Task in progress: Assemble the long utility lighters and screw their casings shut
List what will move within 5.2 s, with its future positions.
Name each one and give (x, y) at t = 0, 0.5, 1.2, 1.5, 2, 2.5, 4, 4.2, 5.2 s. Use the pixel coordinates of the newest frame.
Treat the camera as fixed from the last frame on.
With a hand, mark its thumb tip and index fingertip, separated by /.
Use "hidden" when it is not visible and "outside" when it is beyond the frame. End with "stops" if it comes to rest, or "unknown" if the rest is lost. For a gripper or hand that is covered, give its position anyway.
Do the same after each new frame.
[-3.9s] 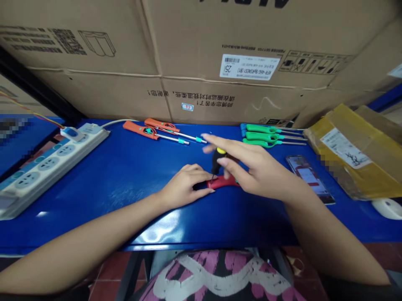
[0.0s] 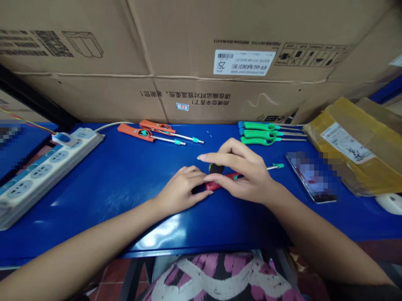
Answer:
red utility lighter: (223, 181) (222, 181) (220, 183) (221, 182) (223, 182) (222, 182) (208, 174) (200, 182) (194, 186)
black and yellow screwdriver: (216, 169) (216, 164) (217, 165) (216, 168) (212, 163) (213, 167) (219, 153) stops
left hand: (212, 191)/(214, 183) (212, 191)/(213, 184) (212, 190)/(213, 184) (212, 190)/(212, 184) (213, 191)/(211, 185) (211, 190)/(209, 184) (203, 181)/(206, 178) (203, 172)/(203, 195) (201, 178)/(198, 196)
right hand: (211, 176)/(200, 159) (212, 175)/(200, 156) (211, 175)/(202, 158) (210, 176)/(203, 161) (212, 173)/(201, 156) (214, 171)/(204, 164) (226, 169)/(223, 168) (223, 175)/(218, 171) (220, 182)/(215, 181)

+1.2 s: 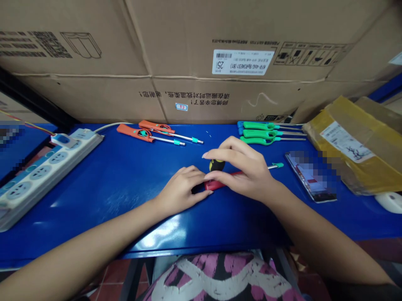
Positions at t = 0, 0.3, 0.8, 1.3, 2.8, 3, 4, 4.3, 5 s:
red utility lighter: (220, 183) (221, 182) (222, 182) (221, 182) (208, 174) (200, 182) (194, 186) (197, 182) (206, 171)
black and yellow screwdriver: (216, 166) (215, 168) (212, 163) (212, 167) (218, 153) stops
left hand: (212, 191)/(212, 185) (212, 190)/(212, 184) (212, 191)/(211, 185) (211, 190)/(209, 185) (203, 181)/(205, 178) (203, 172)/(202, 195) (201, 179)/(198, 196) (202, 174)/(203, 185) (203, 168)/(204, 182)
right hand: (211, 175)/(202, 158) (209, 176)/(202, 161) (211, 173)/(200, 156) (213, 172)/(204, 164) (225, 169)/(223, 168) (222, 175)/(218, 171) (219, 182)/(215, 181) (218, 184)/(215, 176) (217, 173)/(204, 165)

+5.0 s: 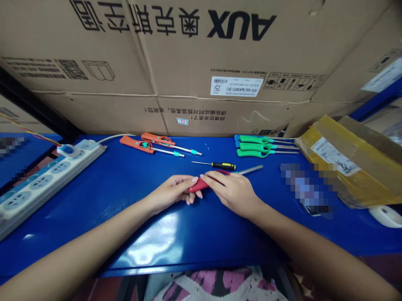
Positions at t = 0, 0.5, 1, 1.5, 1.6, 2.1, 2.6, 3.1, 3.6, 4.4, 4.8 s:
red utility lighter: (204, 182) (249, 146) (249, 142) (249, 143) (249, 144) (253, 145) stops
orange lighter casing top half: (136, 144) (133, 143) (137, 145) (151, 161) (158, 165) (180, 179) (203, 180) (201, 171) stops
orange lighter casing bottom half: hidden hidden hidden hidden hidden hidden (206, 193) (203, 180) (204, 178) (200, 183) (199, 179)
lighter mechanism with metal tube: (164, 151) (166, 151) (169, 159) (189, 175) (198, 180) (210, 200) (225, 190) hidden hidden (234, 176) (223, 178)
teal lighter trigger: (145, 145) (145, 144) hidden hidden hidden (187, 180) (214, 189) (216, 185) stops
left hand: (202, 179)/(202, 193) (163, 157)/(165, 150) (162, 160)/(164, 157) (182, 175)/(187, 174) (188, 180)/(196, 177) (172, 179)/(185, 170) (196, 184)/(201, 173) (186, 168)/(192, 170) (194, 185)/(196, 172) (196, 192)/(201, 181) (195, 189)/(197, 184)
right hand: (215, 185)/(202, 177) (253, 149)/(246, 141) (246, 150)/(254, 138) (244, 152)/(249, 142) (243, 153)/(248, 143) (213, 193)/(217, 189) (227, 182)/(224, 182) (227, 179)/(227, 184) (226, 180)/(229, 181) (224, 179)/(227, 183) (223, 180)/(228, 183)

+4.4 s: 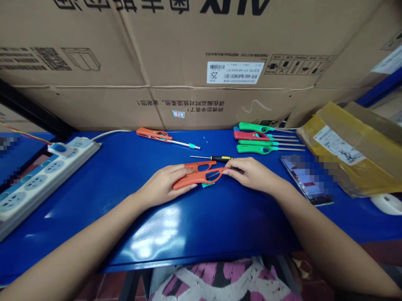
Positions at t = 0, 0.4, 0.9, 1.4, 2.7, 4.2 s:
orange lighter casing bottom half: (198, 178) (196, 174) (202, 189) (203, 194) stops
lighter mechanism with metal tube: (234, 170) (223, 172) (217, 173) (212, 174) (209, 174) (212, 162)
teal lighter trigger: (207, 185) (207, 185) (207, 185) (221, 183) (218, 176) (217, 176)
left hand: (195, 187)/(200, 175) (193, 184)/(196, 179) (194, 197)/(190, 191) (199, 213)/(196, 203) (191, 183)/(191, 180) (186, 169)/(190, 161)
right hand: (223, 173)/(226, 176) (222, 174)/(227, 176) (225, 170)/(224, 170) (218, 188)/(226, 184) (229, 178)/(230, 182) (232, 166)/(233, 165)

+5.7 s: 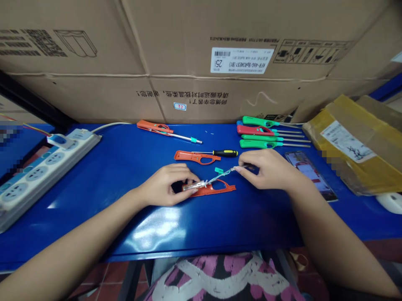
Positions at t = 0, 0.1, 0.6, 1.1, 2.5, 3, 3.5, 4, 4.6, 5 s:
orange lighter casing bottom half: (209, 190) (209, 190) (209, 190) (209, 190) (206, 184) (205, 184) (203, 182) stops
right hand: (237, 168)/(246, 172) (237, 167)/(248, 173) (237, 169)/(243, 174) (234, 171)/(244, 175) (237, 182)/(233, 179) (235, 181)/(233, 183) (234, 176)/(230, 183) (251, 184)/(247, 175) (254, 184)/(252, 182) (253, 183)/(252, 181)

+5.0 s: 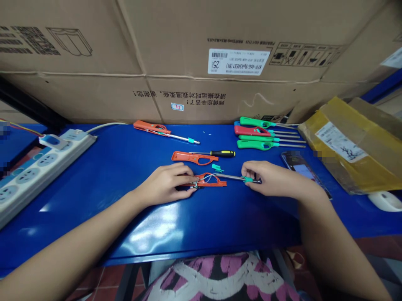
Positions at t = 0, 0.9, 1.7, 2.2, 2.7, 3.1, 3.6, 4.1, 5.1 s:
lighter mechanism with metal tube: (222, 176) (217, 184) (219, 179) stops
right hand: (250, 183)/(249, 182) (224, 186)/(224, 188) (230, 179)/(224, 181) (230, 179)/(222, 182) (232, 177)/(226, 180) (231, 178)/(225, 180) (233, 179)/(222, 181) (232, 178)/(223, 182) (224, 183)/(221, 182)

